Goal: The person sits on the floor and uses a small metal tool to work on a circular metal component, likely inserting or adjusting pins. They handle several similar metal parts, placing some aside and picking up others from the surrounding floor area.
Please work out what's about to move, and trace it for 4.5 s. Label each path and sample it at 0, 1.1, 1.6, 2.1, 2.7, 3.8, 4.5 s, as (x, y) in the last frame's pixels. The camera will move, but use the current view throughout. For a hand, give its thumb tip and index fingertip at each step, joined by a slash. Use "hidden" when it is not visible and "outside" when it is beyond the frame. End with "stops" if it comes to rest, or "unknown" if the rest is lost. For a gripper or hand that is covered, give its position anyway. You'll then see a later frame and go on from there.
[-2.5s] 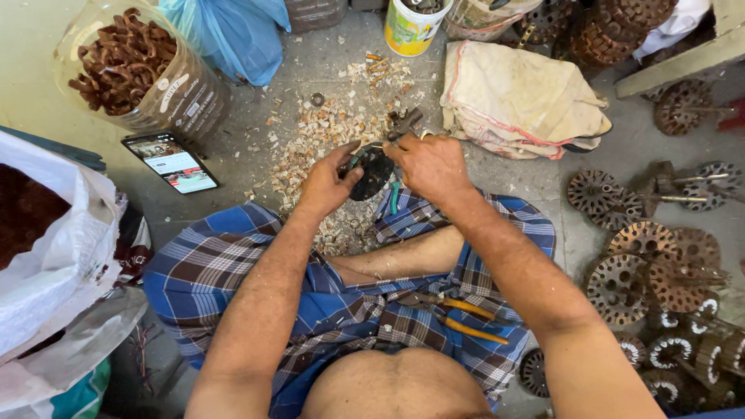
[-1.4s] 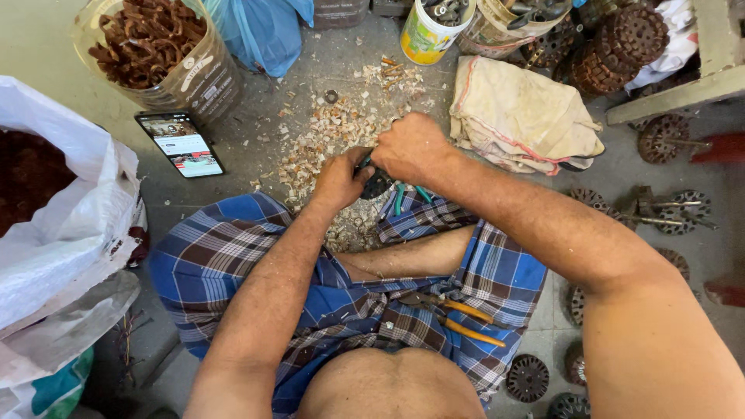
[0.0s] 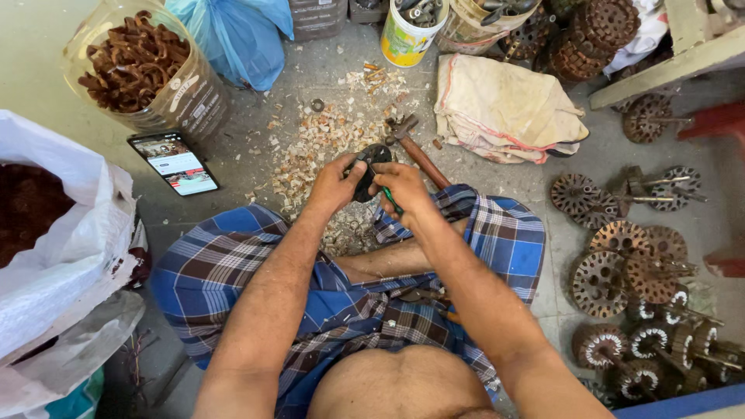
small green-handled screwdriver: (388, 196) hidden hidden (393, 162) (391, 155) hidden (383, 182)
right hand: (378, 177)/(372, 168) (364, 180)/(365, 167) (391, 168)/(387, 168) (389, 166)/(385, 158) (394, 164)/(393, 163) (378, 170)/(384, 170) (383, 189)/(381, 177)

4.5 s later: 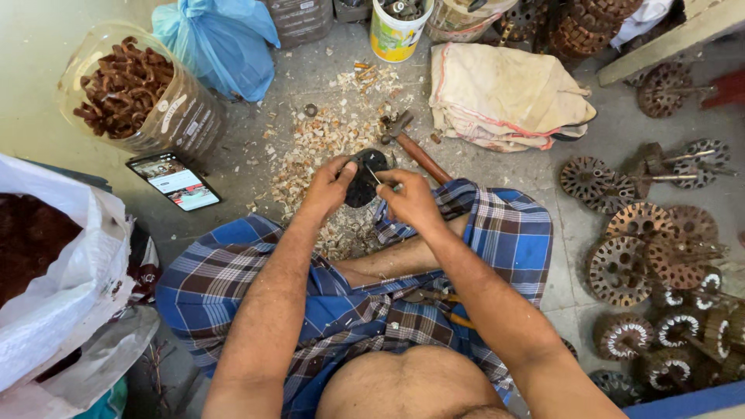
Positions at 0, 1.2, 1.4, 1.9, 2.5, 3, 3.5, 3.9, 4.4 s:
dark grey slotted stator disc: (364, 177) (363, 175) (362, 176) (366, 181) (371, 164) (381, 165) (381, 176) (452, 167) (650, 133)
small green-handled screwdriver: (380, 182) (374, 177) (380, 179) (394, 184) (411, 189) (415, 196) (419, 204) (423, 210) (423, 210)
left hand: (353, 164)/(357, 160) (351, 162)/(354, 154) (353, 166)/(357, 159) (361, 180)/(357, 160) (356, 157)/(354, 148) (344, 149)/(362, 148) (366, 165)/(367, 150) (361, 167)/(358, 166) (350, 163)/(346, 165)
right hand: (378, 189)/(376, 177) (370, 179)/(372, 167) (380, 189)/(379, 177) (380, 154)/(383, 153) (403, 202)/(404, 189) (406, 184)/(390, 169) (387, 184)/(399, 169) (475, 170)/(483, 161) (689, 134)/(695, 132)

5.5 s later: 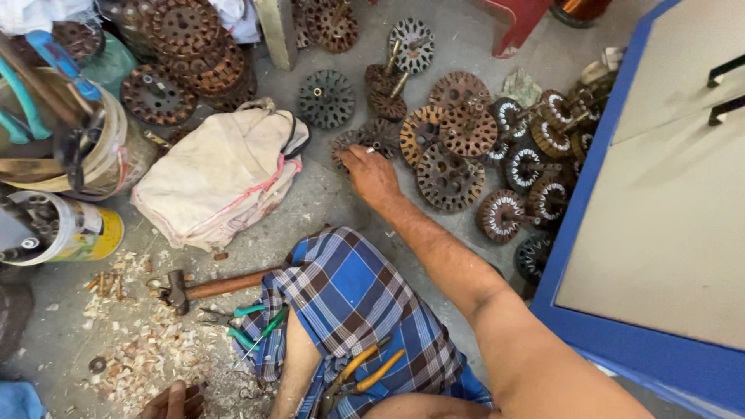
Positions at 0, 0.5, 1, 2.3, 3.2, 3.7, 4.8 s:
cream cloth bag with red stitching: (219, 177) (219, 177) (219, 177) (225, 184) (192, 250) stops
rusty brown stator with shaft: hidden hidden hidden (167, 154) (151, 164) (117, 256) (104, 385)
left hand: (180, 374)/(186, 382) (175, 378)/(188, 395) (157, 383)/(183, 395) (168, 385)/(170, 387) (172, 380)/(180, 386) (161, 378)/(163, 378) outside
right hand: (349, 166)/(337, 151) (364, 169)/(363, 166) (293, 236)/(285, 213) (216, 238)/(199, 232) (138, 167)/(140, 140) (106, 254)/(106, 243) (109, 353)/(71, 361)

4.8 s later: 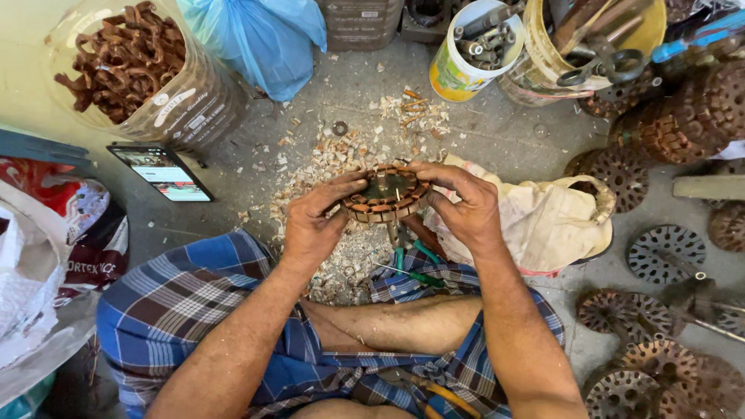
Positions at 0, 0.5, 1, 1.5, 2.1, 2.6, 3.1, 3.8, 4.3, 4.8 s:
rusty brown stator with shaft: (385, 193) (382, 191) (382, 188) (365, 189) (345, 189) (359, 197) (365, 188) (352, 202) (372, 228) (372, 228)
stator with orange insulation and shaft: (617, 91) (617, 91) (617, 91) (617, 91) (617, 91) (633, 91) (609, 116) (473, 181) (407, 180) (400, 187)
left hand: (350, 211)/(361, 185) (342, 208)/(356, 175) (358, 205)/(353, 170) (346, 199)/(338, 180) (326, 194)/(327, 186) (346, 193)/(332, 182) (339, 176)/(346, 167) (339, 190)/(327, 189) (389, 204)/(382, 176) (394, 214)/(384, 184)
right hand: (426, 193)/(423, 172) (421, 193)/(418, 178) (419, 192)/(419, 171) (395, 197)/(393, 190) (568, 130)/(575, 120) (620, 83)/(666, 65) (642, 105)/(648, 104) (536, 175)/(521, 169) (446, 198)/(445, 179) (442, 198)/(439, 179)

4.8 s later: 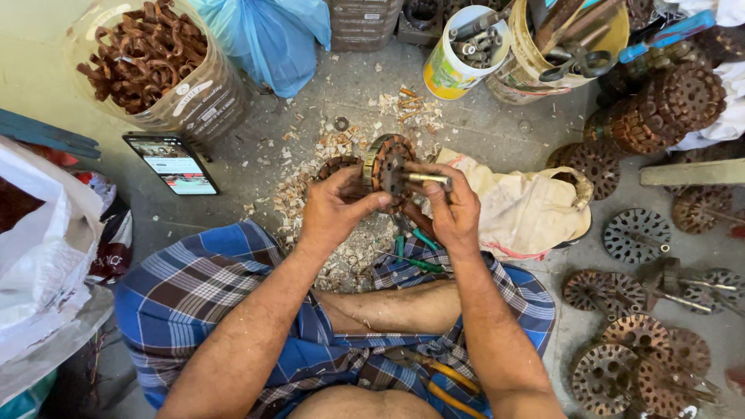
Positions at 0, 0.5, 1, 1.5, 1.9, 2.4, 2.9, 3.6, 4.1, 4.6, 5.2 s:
stator with orange insulation and shaft: (390, 171) (394, 160) (373, 162) (355, 168) stops
yellowish bucket of hand tools: (559, 47) (559, 47) (559, 47) (559, 47) (575, 43) (517, 85) (401, 95) (415, 79) (411, 81) (418, 86) (409, 101)
left hand: (384, 200)/(374, 172) (359, 171)/(361, 158) (359, 188)/(352, 170) (354, 190)/(347, 181) (362, 192)/(353, 186) (365, 195)/(357, 189) (383, 194)/(375, 182) (475, 137)/(490, 100) (474, 137)/(490, 98) (474, 157)/(496, 91) (480, 164)/(495, 88)
right hand: (429, 183)/(426, 165) (436, 152)/(431, 135) (369, 153)/(373, 134) (611, 85)/(625, 77) (600, 73)/(614, 55) (541, 122)/(540, 113) (437, 139)/(455, 105) outside unknown

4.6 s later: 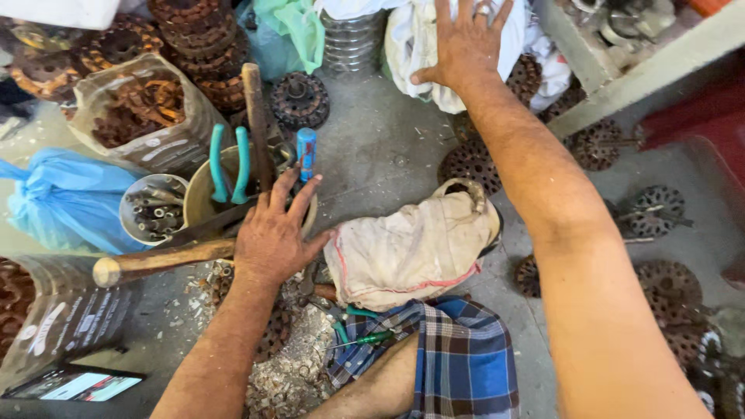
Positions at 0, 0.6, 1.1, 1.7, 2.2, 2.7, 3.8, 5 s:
cream cloth bag with red stitching: (410, 247) (410, 247) (410, 247) (410, 247) (410, 247) (410, 247) (435, 251) (469, 256)
white rag: hidden (398, 95) outside hidden hidden hidden hidden hidden
green jar topped with a brown stator: (415, 49) (415, 49) (415, 49) (415, 49) (415, 49) (415, 49) (415, 49) (415, 92)
left hand: (332, 237)/(316, 175) (335, 243)/(305, 179) outside/(201, 375) unknown

